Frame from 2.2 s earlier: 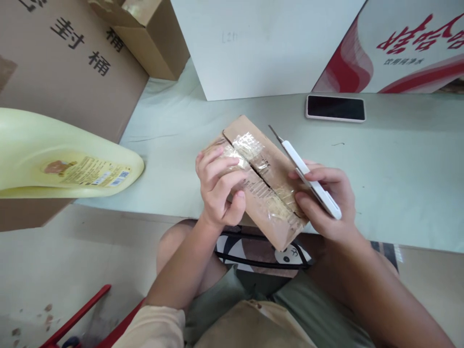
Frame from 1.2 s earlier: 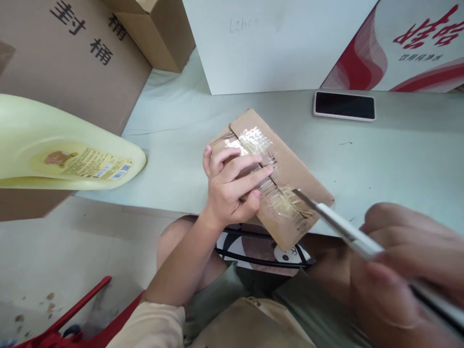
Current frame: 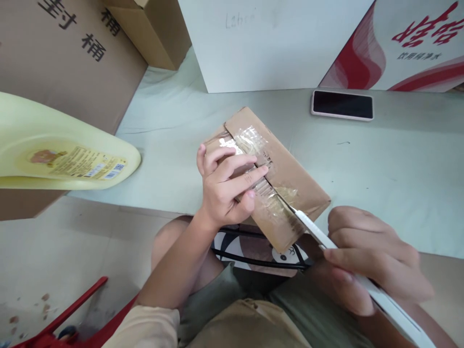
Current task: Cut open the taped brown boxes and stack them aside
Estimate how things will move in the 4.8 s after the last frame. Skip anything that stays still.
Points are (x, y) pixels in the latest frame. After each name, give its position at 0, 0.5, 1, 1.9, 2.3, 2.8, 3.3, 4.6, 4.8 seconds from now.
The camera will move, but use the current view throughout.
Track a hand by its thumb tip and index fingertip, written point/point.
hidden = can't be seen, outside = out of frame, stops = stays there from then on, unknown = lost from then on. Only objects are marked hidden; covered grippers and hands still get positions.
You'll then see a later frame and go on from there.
small taped brown cardboard box: (265, 177) (265, 178) (265, 178) (255, 180) (287, 163) (268, 154) (275, 164) (284, 166) (283, 163)
white utility knife: (348, 269) (352, 222) (355, 188) (331, 171) (370, 174) (362, 161) (356, 159) (342, 154) (343, 153)
left hand: (254, 191)/(267, 171) (253, 192)/(266, 172) (247, 194)/(266, 173) (223, 205)/(234, 181) (219, 172)/(231, 157) (231, 161)/(223, 141) (234, 184)/(222, 149) (259, 226)/(271, 198) (260, 224)/(279, 203)

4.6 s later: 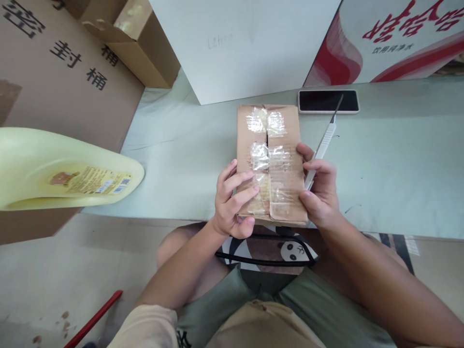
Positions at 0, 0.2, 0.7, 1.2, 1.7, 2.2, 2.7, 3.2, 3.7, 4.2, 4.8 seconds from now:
white utility knife: (322, 148) (322, 147) (320, 146) (326, 145) (358, 166) (350, 189) (350, 219) (318, 253) (326, 261) (357, 209) (306, 209)
left hand: (253, 222)/(261, 195) (255, 220)/(268, 199) (264, 228)/(278, 212) (261, 220)/(274, 208) stops
right hand: (295, 194)/(301, 172) (295, 195)/(303, 171) (296, 195)/(302, 171) (298, 211)/(319, 150) (373, 180)/(365, 149) (326, 183)/(319, 185) (305, 201)/(309, 208) (289, 216)/(297, 235) (294, 228)/(306, 250) (323, 200)/(329, 199) (286, 193)/(289, 189)

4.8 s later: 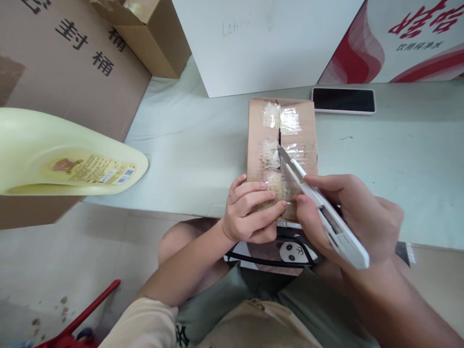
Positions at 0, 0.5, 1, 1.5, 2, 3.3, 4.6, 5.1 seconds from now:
small taped brown cardboard box: (282, 160) (283, 161) (283, 163) (283, 161) (281, 161) (250, 118) (243, 112) (259, 125)
white utility knife: (324, 211) (323, 218) (372, 187) (321, 156) (326, 176) (297, 160) (301, 158) (301, 158)
left hand: (272, 218)/(284, 207) (271, 218)/(284, 208) (270, 218)/(284, 208) (270, 217)/(284, 207) (270, 217)/(285, 207) (213, 155)/(195, 141) (212, 150)/(206, 148) (220, 149)/(219, 146)
right hand: (302, 193)/(306, 189) (297, 204)/(300, 202) (326, 179)/(340, 175) (306, 160)/(308, 150) (314, 177)/(313, 175) (285, 172)/(286, 151) (285, 169)/(286, 162) (285, 167)/(297, 136)

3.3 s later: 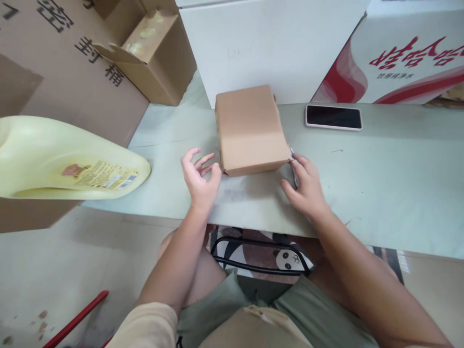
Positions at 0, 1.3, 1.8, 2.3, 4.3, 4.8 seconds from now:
small taped brown cardboard box: (252, 130) (245, 125) (259, 138) (265, 140) (274, 136) (274, 135)
left hand: (216, 163)/(199, 150) (215, 158)/(209, 156) (223, 158)/(221, 155) (222, 160)/(219, 162) (238, 185)/(228, 152) (244, 193)/(228, 153)
right hand: (282, 180)/(283, 161) (283, 178)/(284, 172) (283, 177)/(294, 149) (305, 174)/(312, 142) (311, 155)/(297, 150) (313, 157)/(298, 152)

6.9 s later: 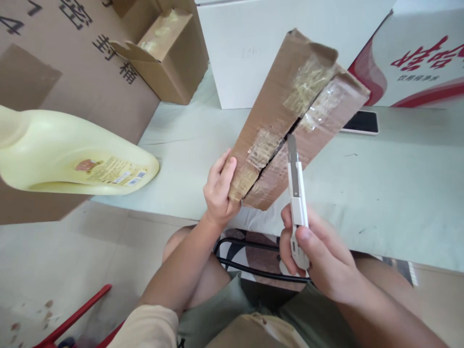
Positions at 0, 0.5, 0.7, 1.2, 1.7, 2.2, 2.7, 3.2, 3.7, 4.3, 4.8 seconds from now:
small taped brown cardboard box: (295, 120) (296, 120) (299, 119) (296, 120) (303, 124) (301, 127) (238, 107) (247, 118) (268, 129) (284, 138) (280, 139)
white utility knife: (298, 203) (296, 205) (295, 205) (291, 211) (285, 222) (287, 221) (325, 166) (312, 165) (303, 153) stops
left hand: (240, 189)/(234, 159) (240, 191)/(235, 158) (240, 192)/(236, 160) (240, 189)/(233, 157) (243, 191)/(238, 162) (223, 171)/(220, 148) (206, 159)/(212, 156) (220, 151)/(215, 155) (238, 163)/(231, 163) (237, 169)/(229, 168) (234, 162)/(235, 157)
right hand: (296, 226)/(286, 238) (293, 219)/(282, 239) (292, 217)/(281, 238) (286, 227)/(275, 248) (281, 227)/(270, 250) (282, 244)/(287, 263) (317, 178)/(318, 183) (312, 178)/(311, 173) (300, 182)/(306, 157) (299, 181)/(303, 180) (296, 181)/(303, 184)

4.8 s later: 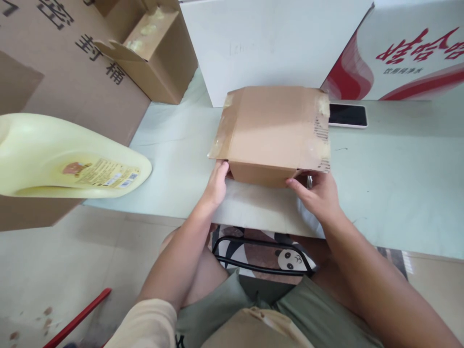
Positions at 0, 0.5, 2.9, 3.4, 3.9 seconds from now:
small taped brown cardboard box: (270, 135) (263, 134) (285, 223) (284, 210) (272, 197)
left hand: (226, 161)/(228, 156) (228, 166)/(229, 157) (248, 173)/(235, 171) (245, 170)/(235, 172) (224, 155)/(234, 167)
right hand: (287, 177)/(295, 179) (299, 171)/(308, 171) (305, 178)/(323, 178) (320, 179)/(336, 180) (312, 166)/(310, 165)

